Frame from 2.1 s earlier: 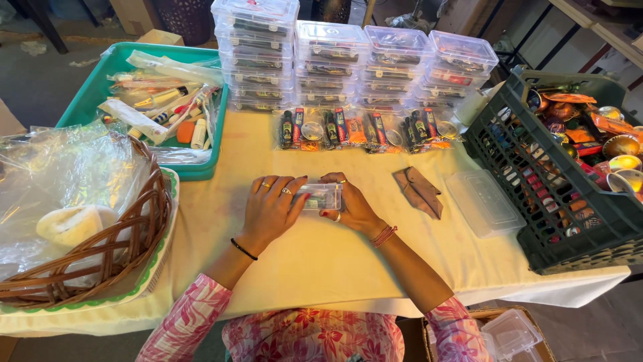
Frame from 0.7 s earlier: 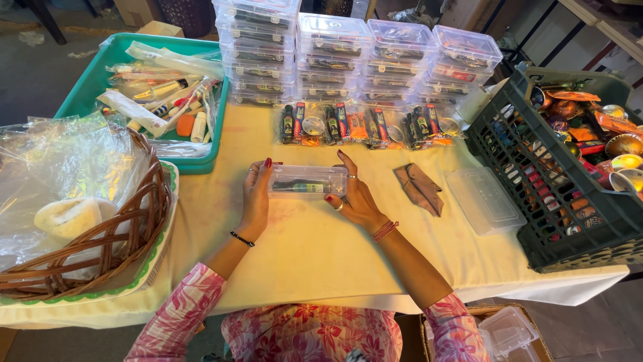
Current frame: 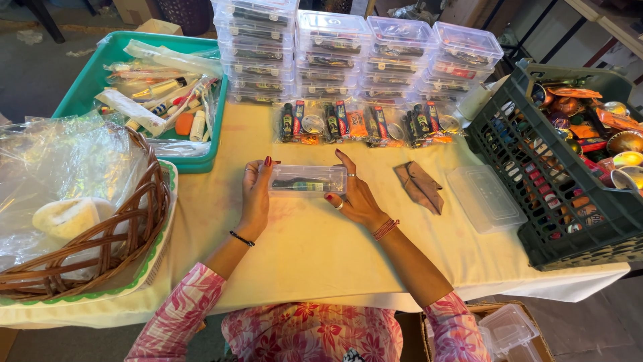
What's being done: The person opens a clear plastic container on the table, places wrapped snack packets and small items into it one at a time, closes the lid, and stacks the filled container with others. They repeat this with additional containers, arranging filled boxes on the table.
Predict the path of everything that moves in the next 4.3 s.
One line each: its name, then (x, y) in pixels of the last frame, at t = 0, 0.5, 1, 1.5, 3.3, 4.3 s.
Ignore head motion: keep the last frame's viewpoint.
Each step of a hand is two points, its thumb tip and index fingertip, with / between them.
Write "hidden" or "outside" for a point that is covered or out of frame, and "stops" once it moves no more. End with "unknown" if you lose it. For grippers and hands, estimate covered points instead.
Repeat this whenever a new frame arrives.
clear plastic box filled with packets: (307, 181) (307, 181) (309, 183) (311, 181) hidden (332, 20)
left hand: (265, 163)/(266, 165) (266, 164)/(269, 165) (298, 182)/(281, 166) (302, 198)/(298, 167) unknown
right hand: (326, 195)/(342, 152) (326, 194)/(336, 156) (333, 188)/(340, 167) (332, 191)/(343, 162) (384, 196)/(396, 160) (369, 168)/(379, 163)

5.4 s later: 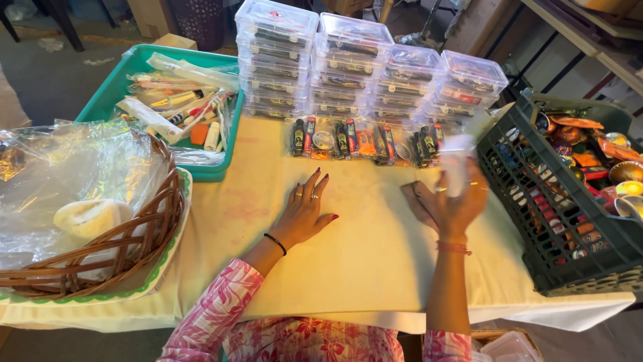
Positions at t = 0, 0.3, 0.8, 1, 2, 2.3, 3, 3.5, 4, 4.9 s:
empty clear plastic hinged box: (457, 164) (353, 205) (330, 196) (330, 200) (344, 201) (344, 201) (356, 205) (369, 210) (377, 210) (351, 204)
left hand: (335, 217)/(324, 178) (333, 216)/(329, 173) (308, 177)/(293, 155) (304, 178)/(305, 169) (321, 201)/(317, 168) (325, 207)/(317, 169) (341, 232)/(323, 166) (344, 252)/(344, 186) (350, 266)/(353, 194) (338, 211)/(342, 192)
right hand: (443, 176)/(466, 162) (341, 224)/(340, 202) (342, 222)/(361, 173) (342, 237)/(351, 177) (361, 217)/(358, 188) (364, 209)/(359, 189) (401, 189)/(381, 181) (423, 174)/(390, 183) (422, 171)/(394, 190) (400, 180)/(401, 180)

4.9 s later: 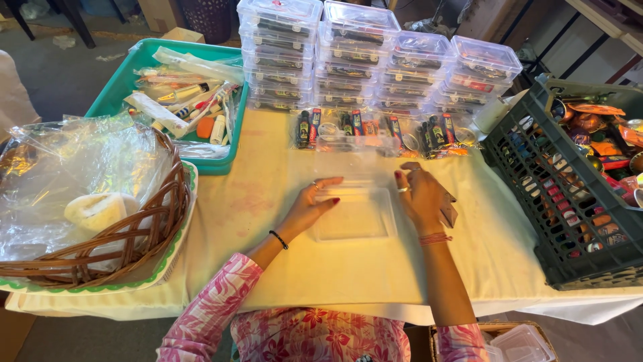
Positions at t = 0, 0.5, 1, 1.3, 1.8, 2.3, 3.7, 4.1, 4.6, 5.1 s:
empty clear plastic hinged box: (352, 196) (339, 185) (340, 190) (349, 202) (334, 201) (342, 199) (337, 198) (344, 198) (346, 199) (336, 199)
brown wiping cloth: (442, 201) (422, 182) (426, 184) (446, 156) (339, 189) (318, 202) (351, 173) (310, 202) (329, 197) (347, 172)
left hand: (338, 203)/(342, 183) (320, 189)/(325, 176) (313, 185)/(306, 165) (321, 190)/(323, 183) (313, 183)/(311, 169) (317, 188)/(313, 169) (316, 185)/(311, 164) (322, 194)/(312, 164) (316, 192)/(313, 164) (315, 188)/(311, 164)
right hand: (401, 171)/(403, 170) (427, 190)/(431, 189) (431, 191)/(433, 185) (452, 165)/(457, 161) (351, 203)/(348, 190) (324, 237)/(321, 194) (352, 195)/(355, 166) (320, 229)/(313, 188) (329, 227)/(332, 184) (350, 190)/(351, 166)

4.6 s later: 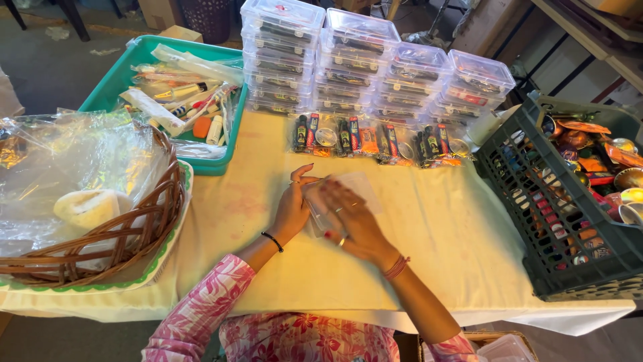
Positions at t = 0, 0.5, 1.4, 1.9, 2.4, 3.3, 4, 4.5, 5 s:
empty clear plastic hinged box: (340, 202) (330, 202) (333, 204) (342, 193) (343, 205) (354, 207) (340, 198) (347, 200) (347, 200)
brown wiping cloth: (323, 199) (341, 175) (360, 194) (413, 182) (349, 174) (364, 186) (358, 203) (344, 210) (332, 225)
left hand: (310, 195)/(307, 166) (309, 191)/(305, 166) (308, 194)/(317, 181) (307, 181)/(316, 181) (321, 197)/(324, 198) (329, 202)/(332, 199) (313, 187)/(319, 186) (319, 193)/(323, 189) (316, 192)/(323, 189)
right hand: (323, 229)/(326, 187) (344, 193)/(345, 169) (355, 198)/(361, 201) (448, 177)/(425, 160) (352, 205)/(344, 174) (364, 203)/(365, 190) (357, 204)/(358, 202) (351, 218)/(342, 211) (339, 232)/(329, 226)

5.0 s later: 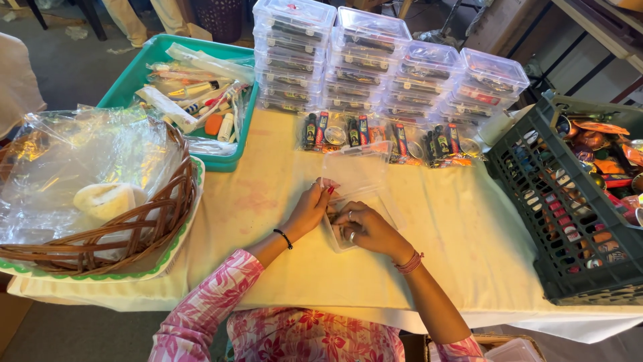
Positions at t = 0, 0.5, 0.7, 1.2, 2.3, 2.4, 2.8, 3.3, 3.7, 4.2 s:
brown wiping cloth: (344, 224) (355, 222) (339, 224) (341, 214) (337, 225) (336, 226) (338, 221) (348, 232) (374, 214) (441, 181)
left hand: (328, 191)/(335, 187) (322, 185)/(327, 179) (321, 183)/(326, 179) (329, 189)/(329, 182) (328, 191)/(326, 179) (328, 191)/(325, 178) (326, 193)/(323, 179) (331, 193)/(327, 180) (330, 193)/(330, 175) (349, 209)/(343, 172)
right hand: (350, 231)/(341, 224) (362, 222)/(361, 222) (349, 222)/(346, 224) (335, 231)/(326, 221) (334, 234)/(335, 231) (333, 234)/(331, 228) (340, 238)/(333, 226) (344, 228)/(357, 235) (393, 191)/(388, 204) (457, 179)/(456, 180)

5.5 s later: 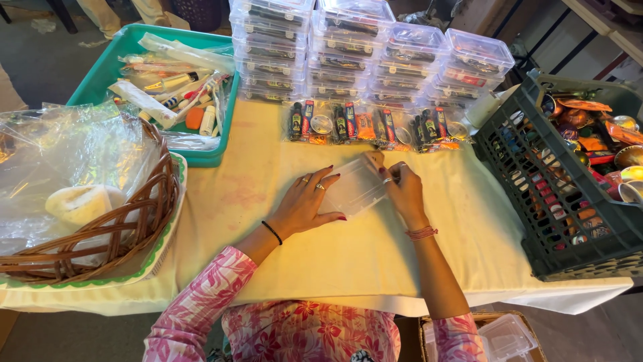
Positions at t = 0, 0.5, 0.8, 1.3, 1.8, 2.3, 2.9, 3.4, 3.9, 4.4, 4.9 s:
empty clear plastic hinged box: (353, 187) (346, 185) (347, 186) (342, 185) (331, 177) (342, 173) (349, 189) (354, 195) (354, 195) (309, 168) (349, 195)
brown wiping cloth: (378, 163) (391, 176) (387, 166) (376, 162) (351, 161) (376, 189) (382, 188) (382, 178) (379, 175) (344, 195) (376, 171)
left hand: (343, 218)/(334, 175) (306, 170)/(313, 174) (337, 201)/(316, 156) (325, 184)/(314, 164) (314, 175)/(305, 155) (317, 177)/(312, 153) (317, 176)/(323, 173) (324, 191)/(330, 190) (345, 209)/(348, 194) (305, 169)/(306, 173) (344, 206)/(338, 194)
right hand: (384, 171)/(389, 176) (398, 161)/(394, 166) (369, 176)/(378, 171) (368, 174)/(376, 162) (346, 178)/(350, 166) (378, 164)/(376, 168) (383, 170)/(373, 163) (387, 168)/(378, 159) (387, 165)/(385, 159) (345, 191)/(343, 161) (380, 166)/(383, 147)

